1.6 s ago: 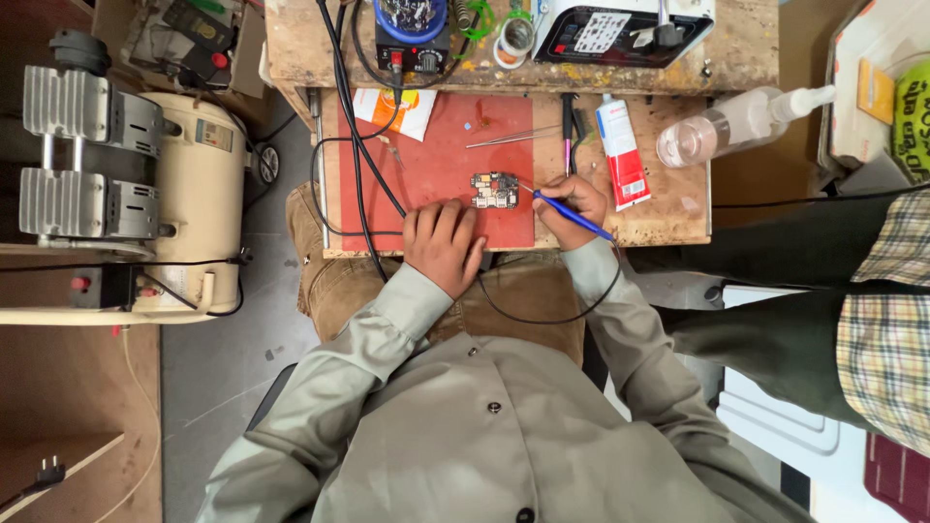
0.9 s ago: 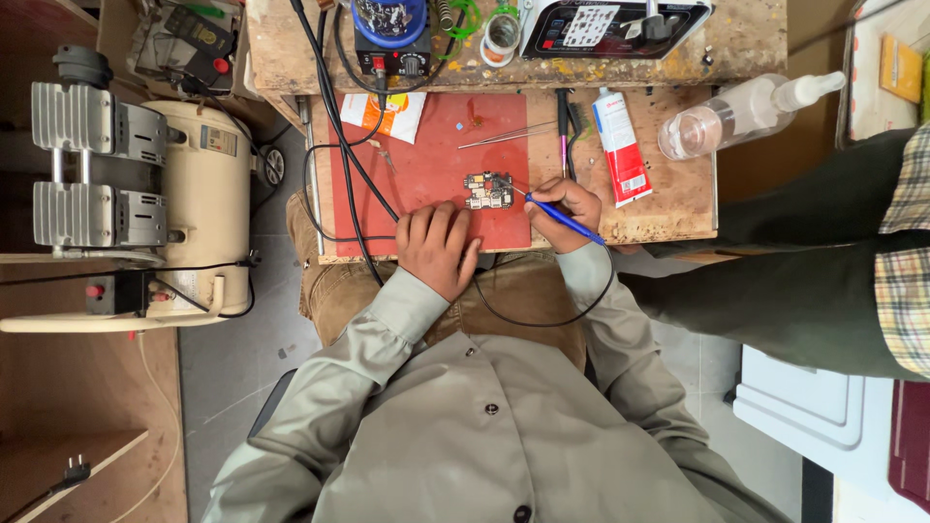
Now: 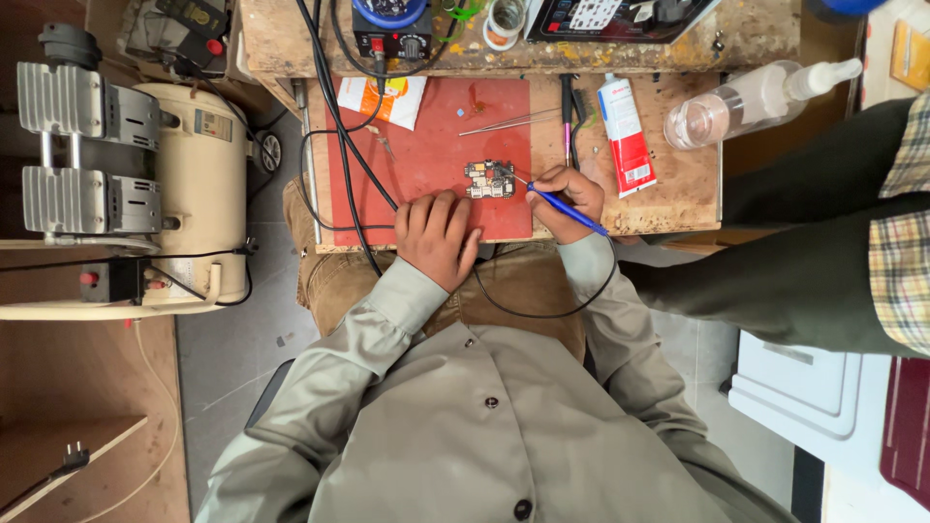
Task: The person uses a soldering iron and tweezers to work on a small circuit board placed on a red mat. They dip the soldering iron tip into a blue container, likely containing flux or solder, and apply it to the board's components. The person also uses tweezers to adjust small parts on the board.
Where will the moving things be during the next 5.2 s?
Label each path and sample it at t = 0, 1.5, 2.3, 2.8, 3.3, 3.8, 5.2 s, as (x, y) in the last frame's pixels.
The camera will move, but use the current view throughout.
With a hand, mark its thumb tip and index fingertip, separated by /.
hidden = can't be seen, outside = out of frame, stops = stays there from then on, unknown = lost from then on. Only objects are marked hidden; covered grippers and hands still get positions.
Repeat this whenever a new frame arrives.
blue soldering iron: (558, 205) (624, 161) (559, 169) (562, 163) (594, 145) (607, 163) (562, 190)
round blue flux container: (389, 9) outside (488, 100) (488, 102) (481, 89) (437, 96) (443, 161)
left hand: (476, 233)/(465, 198) (422, 39)/outside (492, 127)/(476, 48) (490, 127)/(476, 53) (474, 115)/(460, 39) (450, 122)/(405, 51) (448, 188)/(420, 132)
right hand: (530, 196)/(539, 191) (596, 161)/(605, 123) (521, 145)/(535, 123) (524, 145)/(534, 120) (573, 141)/(569, 120) (609, 163)/(595, 148) (541, 183)/(541, 171)

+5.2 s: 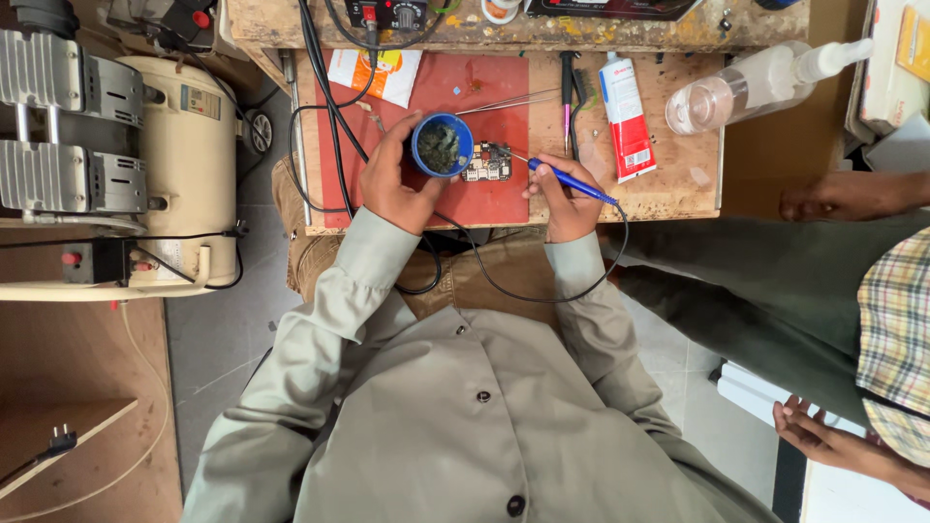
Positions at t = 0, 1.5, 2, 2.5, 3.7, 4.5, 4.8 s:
blue soldering iron: (562, 177) (550, 197) (542, 184) (519, 172) (505, 174) (544, 161) (582, 163)
round blue flux container: (440, 145) (458, 160) (461, 159) (460, 159) (464, 157) stops
left hand: (446, 173)/(417, 115) (442, 184)/(441, 130) (440, 185)/(444, 127) (442, 182)/(446, 128) (451, 179)/(446, 128) (447, 177)/(443, 123) (445, 176)/(438, 119)
right hand: (541, 169)/(542, 157) (521, 184)/(523, 175) (511, 176)/(514, 163) (490, 164)/(494, 152) (474, 173)/(474, 156) (518, 163)/(514, 147) (565, 159)/(559, 150)

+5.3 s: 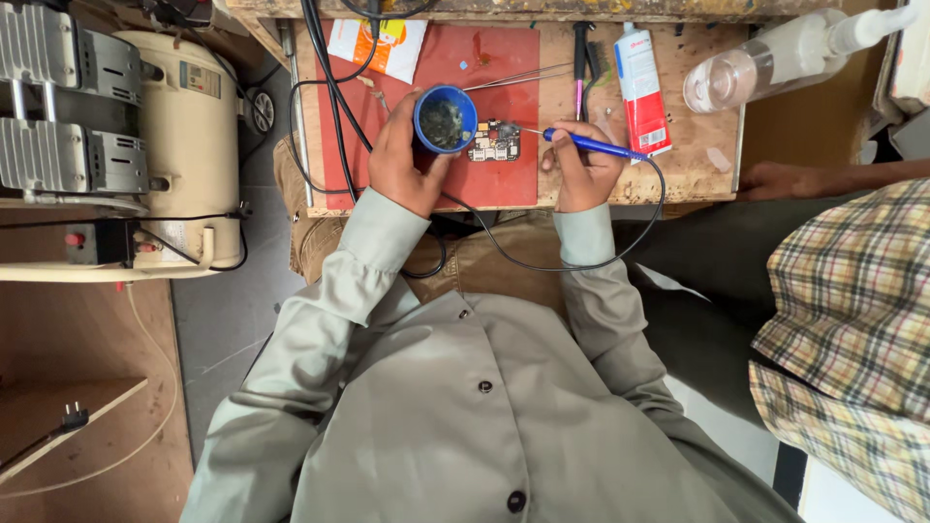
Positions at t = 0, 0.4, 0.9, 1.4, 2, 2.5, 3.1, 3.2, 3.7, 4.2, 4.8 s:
blue soldering iron: (580, 141) (578, 140) (575, 142) (575, 141) (574, 143) (572, 140) (503, 175) (484, 174) (396, 145) stops
metal tweezers: (517, 77) (517, 77) (517, 77) (517, 77) (517, 77) (517, 77) (517, 77) (517, 77) (514, 79) (588, 86) (460, 96)
left hand: (455, 148)/(417, 93) (453, 150)/(422, 93) (455, 150)/(422, 93) (456, 152)/(420, 93) (453, 151)/(416, 94) (453, 152)/(418, 94) (507, 251)/(494, 236) (497, 244)/(484, 228) (420, 201)/(408, 191) (415, 197)/(405, 194) (418, 193)/(405, 185)
right hand: (558, 132)/(558, 126) (558, 132)/(557, 125) (556, 135)/(556, 127) (556, 135)/(556, 127) (554, 135)/(554, 128) (553, 133)/(553, 125) (496, 201)/(491, 158) (481, 211)/(475, 161) (534, 83)/(526, 67) (560, 103)/(560, 92) (453, 118)/(445, 98)

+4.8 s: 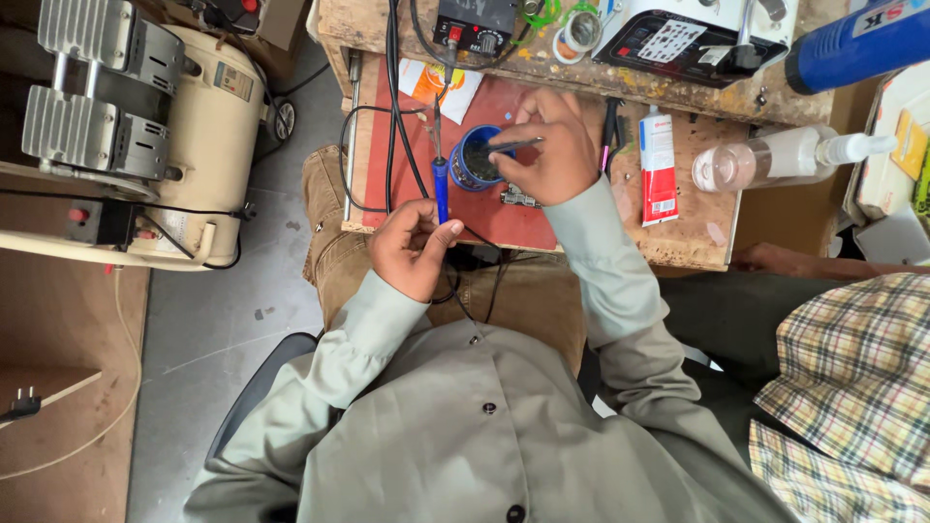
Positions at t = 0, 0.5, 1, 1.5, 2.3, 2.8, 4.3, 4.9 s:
blue soldering iron: (439, 171) (438, 172) (449, 177) (450, 180) stops
metal tweezers: (514, 145) (528, 131) (600, 140) (592, 169) (585, 175) stops
right hand: (498, 161)/(495, 143) (505, 152)/(504, 138) (587, 145)/(586, 136) (575, 177)/(573, 166) (568, 181)/(565, 168) stops

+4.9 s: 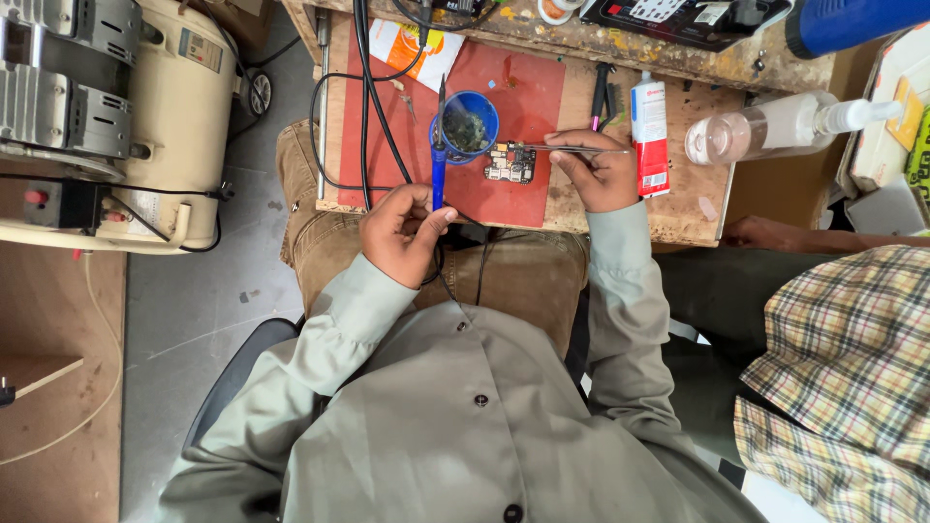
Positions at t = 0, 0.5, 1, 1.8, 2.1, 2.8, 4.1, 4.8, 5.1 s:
metal tweezers: (571, 148) (569, 145) (567, 146) (554, 140) (555, 132) (549, 139) (549, 143) (547, 131) (547, 131)
right hand: (556, 157)/(553, 142) (552, 154)/(549, 140) (548, 152)/(547, 139) (536, 146)/(536, 138) (539, 136)/(540, 129) (536, 146)/(534, 139) (537, 153)/(535, 146) (528, 142)/(528, 135) (528, 144)/(525, 140)

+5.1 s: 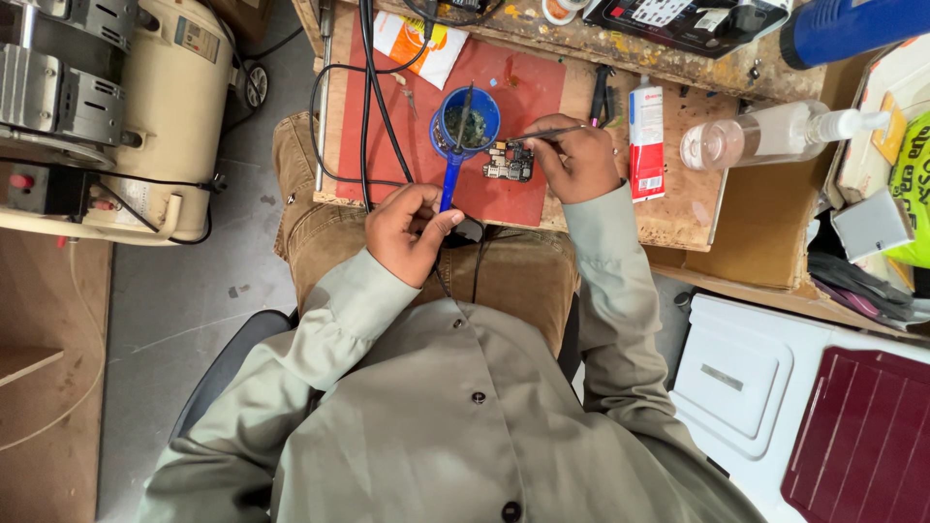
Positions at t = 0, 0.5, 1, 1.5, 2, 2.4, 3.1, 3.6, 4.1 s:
metal tweezers: (552, 132) (562, 132) (575, 139) stops
right hand: (533, 144)/(529, 140) (545, 143)/(544, 137) (564, 140)/(558, 137) (563, 144)/(558, 136) stops

